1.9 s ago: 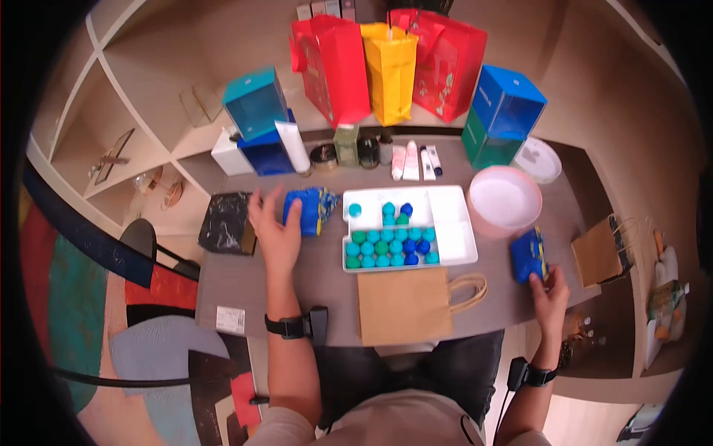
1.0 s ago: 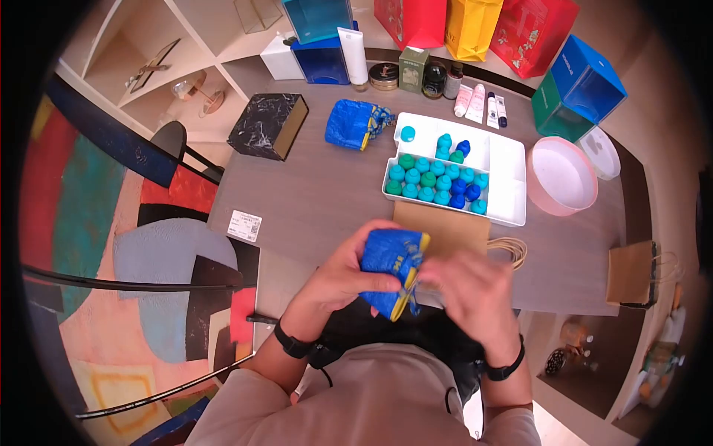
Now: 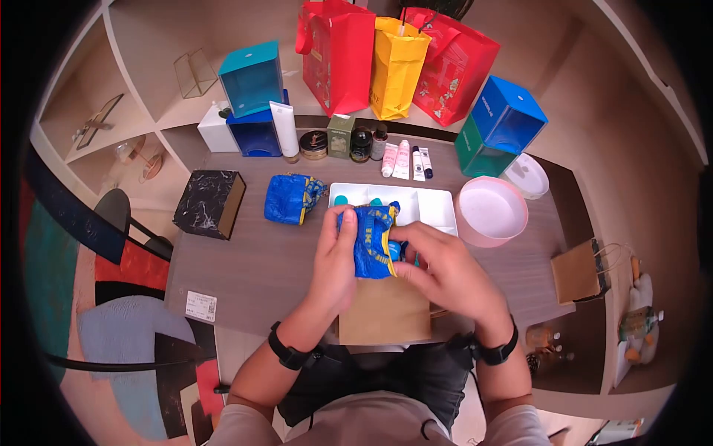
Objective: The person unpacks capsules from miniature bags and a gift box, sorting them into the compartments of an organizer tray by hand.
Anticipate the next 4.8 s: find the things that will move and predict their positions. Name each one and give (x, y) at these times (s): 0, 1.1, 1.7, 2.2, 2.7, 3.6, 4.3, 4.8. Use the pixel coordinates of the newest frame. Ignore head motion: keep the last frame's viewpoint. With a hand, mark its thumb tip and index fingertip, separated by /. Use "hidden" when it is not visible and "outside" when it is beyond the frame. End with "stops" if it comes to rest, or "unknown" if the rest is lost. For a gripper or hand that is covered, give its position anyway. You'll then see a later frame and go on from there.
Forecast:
miniature blue bag with yellow zipper: (373, 240) (318, 192) (320, 192) (325, 195) (339, 205) (343, 201) (337, 198) (352, 205)
teal capsule: (394, 250) (400, 175) (379, 195) stops
left hand: (345, 210)/(358, 211) (288, 174)/(316, 165) (290, 174)/(319, 165) (297, 177)/(324, 172) (310, 179)/(343, 170) (315, 178)/(343, 177) (306, 174)/(337, 172) (335, 196)/(353, 174)
right hand: (400, 264)/(400, 235) (393, 177)/(400, 169) (381, 199)/(385, 185) (406, 207)/(397, 185) (358, 219)/(347, 192) (404, 214)/(401, 196) (410, 207)/(406, 194) (371, 219)/(356, 197)

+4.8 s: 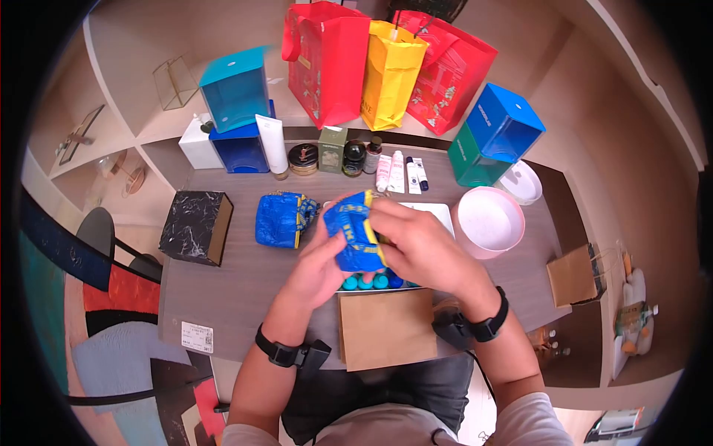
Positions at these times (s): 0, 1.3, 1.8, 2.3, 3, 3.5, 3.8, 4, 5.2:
miniature blue bag with yellow zipper: (354, 232) (359, 243) (350, 229) (329, 212) (349, 219) (334, 201) (365, 236) (374, 245) (272, 196)
teal capsule: hidden hidden hidden hidden (376, 214) (392, 213) stops
left hand: (336, 224)/(352, 196) (347, 218)/(362, 203) (329, 212)/(347, 194) (305, 203)/(330, 196) (333, 214)/(352, 210) (325, 211)/(334, 195) (369, 254)/(367, 201) (368, 256)/(372, 206) (259, 196)/(247, 175)
right hand: (376, 246)/(360, 225) (384, 251)/(370, 240) (379, 235)/(365, 198) (390, 187)/(387, 173) (382, 223)/(382, 202) (406, 209)/(403, 196) (388, 259)/(372, 244) (390, 271)/(380, 258) (435, 235)/(428, 217)

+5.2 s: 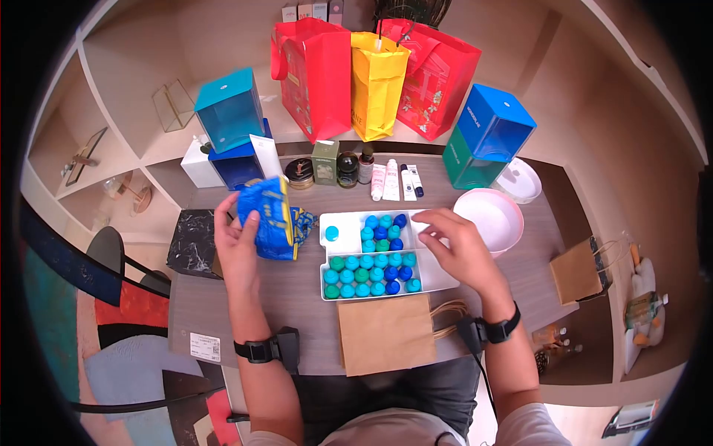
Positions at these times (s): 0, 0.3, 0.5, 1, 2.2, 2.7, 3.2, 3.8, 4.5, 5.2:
miniature blue bag with yellow zipper: (266, 212) (278, 225) (282, 225) (285, 224) (277, 224) stops
brown paper gift bag: (578, 271) (578, 271) (578, 271) (578, 272) (358, 330) (312, 286) (366, 308) (403, 347) (385, 330) (380, 337)
black marble-patterned gift box: hidden hidden hidden hidden (441, 323) (526, 290) (526, 298) (526, 298) (520, 291) (553, 333)
left hand: (256, 212)/(244, 193) (266, 227)/(251, 200) (288, 244)/(282, 233) (272, 232)/(263, 220) (274, 349)/(268, 284) (281, 331)/(267, 291) (346, 359)/(306, 297) (368, 330)/(353, 289) (377, 369)/(371, 340) (363, 349)/(355, 317)
right hand: (426, 240)/(418, 223) (470, 277)/(468, 262) (513, 303)/(516, 291) (587, 281)/(604, 269) (455, 357)/(480, 278) (557, 285)/(553, 280) (393, 380)/(385, 365) (435, 356)/(447, 327) (530, 282)/(548, 261) (577, 327)/(563, 311)

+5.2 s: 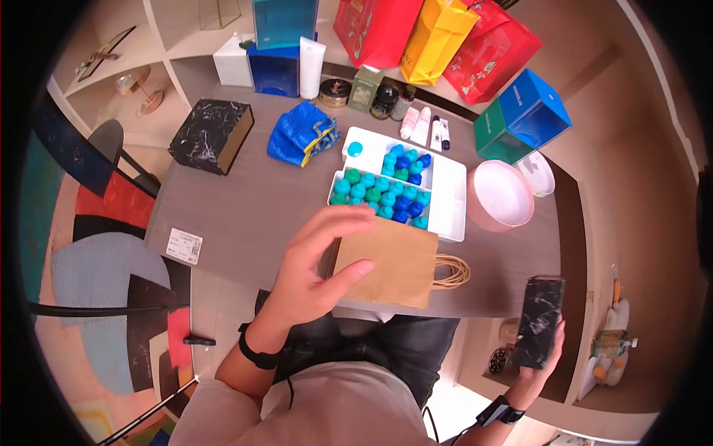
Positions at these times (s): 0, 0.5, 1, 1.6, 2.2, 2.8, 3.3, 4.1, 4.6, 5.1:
black marble-patterned gift box: (539, 322) (386, 186) (399, 150) (418, 198) (384, 157) (381, 174) (330, 134) (367, 163) (355, 147) (363, 156)
teal capsule: hidden hidden hidden hidden hidden (379, 166) (431, 170) stops
dark blue capsule: hidden hidden hidden hidden hidden hidden (342, 126) (387, 165) (464, 200) (443, 221)
green capsule: hidden hidden hidden hidden hidden (387, 203) (347, 156) (375, 188) (367, 172) (372, 182)
teal capsule: hidden hidden hidden hidden hidden hidden (325, 94) (379, 129) (360, 112) (370, 122)
teal capsule: hidden hidden hidden hidden hidden hidden (348, 98) (367, 110) (380, 120) (388, 131)
teal capsule: hidden hidden hidden hidden hidden (375, 142) (313, 112) (362, 139) (344, 126) (353, 135)
left hand: (372, 269)/(375, 230) (306, 176)/(354, 152) (341, 120)/(363, 108) (327, 111)/(391, 127) (326, 112)/(365, 114) (340, 117)/(363, 117) (250, 110)/(267, 95) (324, 116)/(329, 120) (291, 106)/(306, 99) (298, 110)/(314, 106)
right hand: (563, 324)/(553, 304) (454, 229)/(491, 182) (426, 200)/(447, 215) (471, 165)/(452, 142) (440, 182)/(435, 209) (387, 181)/(388, 157) (440, 167)/(447, 163) (394, 187)/(378, 168) (455, 205)/(461, 188) (451, 216)/(450, 212)

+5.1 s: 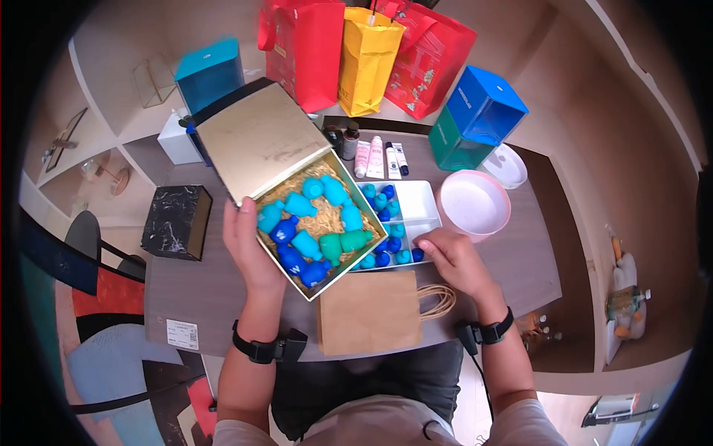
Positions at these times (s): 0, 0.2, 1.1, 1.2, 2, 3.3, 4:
black marble-patterned gift box: (315, 223) (325, 230) (324, 230) (326, 230) (334, 239) (340, 243) (342, 248)
green capsule: (331, 248) (339, 255) (433, 229) (416, 242) hidden hidden hidden
teal capsule: (313, 187) (326, 195) (326, 198) (328, 200) (348, 228) (382, 199) hidden
teal capsule: (333, 191) (346, 199) (346, 200) (349, 202) (361, 210) (363, 222) (367, 226)
teal capsule: (300, 205) (312, 210) (311, 214) (313, 215) (329, 234) (341, 248) (344, 251)
left hand: (239, 198)/(255, 185) (257, 200)/(270, 180) (259, 200)/(268, 180) (264, 199)/(270, 179) (284, 198)/(294, 183) (285, 196)/(296, 191) (295, 200)/(305, 188)
right hand: (422, 248)/(421, 244) (417, 246)/(418, 228) (431, 235)/(437, 219) (420, 240)/(423, 235) (363, 261)/(355, 233) (411, 209)/(400, 193) (394, 240)/(381, 215)

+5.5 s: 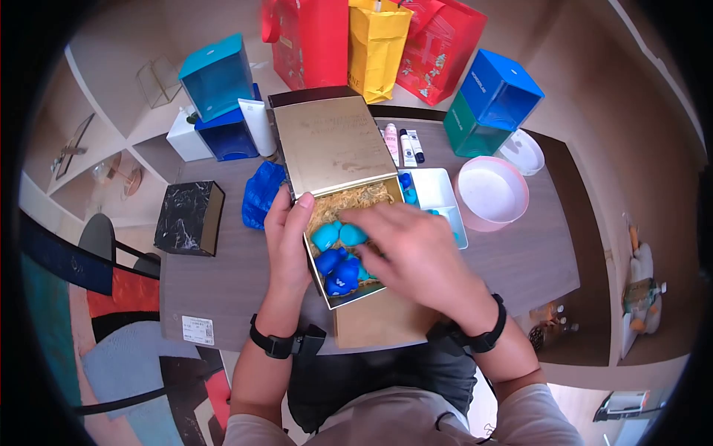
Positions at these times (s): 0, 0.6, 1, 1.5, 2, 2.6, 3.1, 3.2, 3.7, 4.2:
dark blue capsule: hidden (370, 277) (364, 292) (423, 242) (466, 203) (446, 217) stops
left hand: (308, 191)/(319, 179) (298, 190)/(311, 173) (317, 197)/(329, 179) (302, 192)/(318, 174) (290, 189)/(306, 173) (293, 188)/(306, 174) (295, 189)/(309, 172) (294, 189)/(309, 172) stops
right hand: (369, 247)/(358, 223) (461, 235)/(449, 221) (379, 279)/(364, 260) (367, 310)/(349, 288) (462, 211)/(465, 194) (462, 218)/(449, 202) (458, 222)/(459, 216) (452, 225)/(453, 219) (454, 224)/(452, 218) (471, 218)/(468, 211)

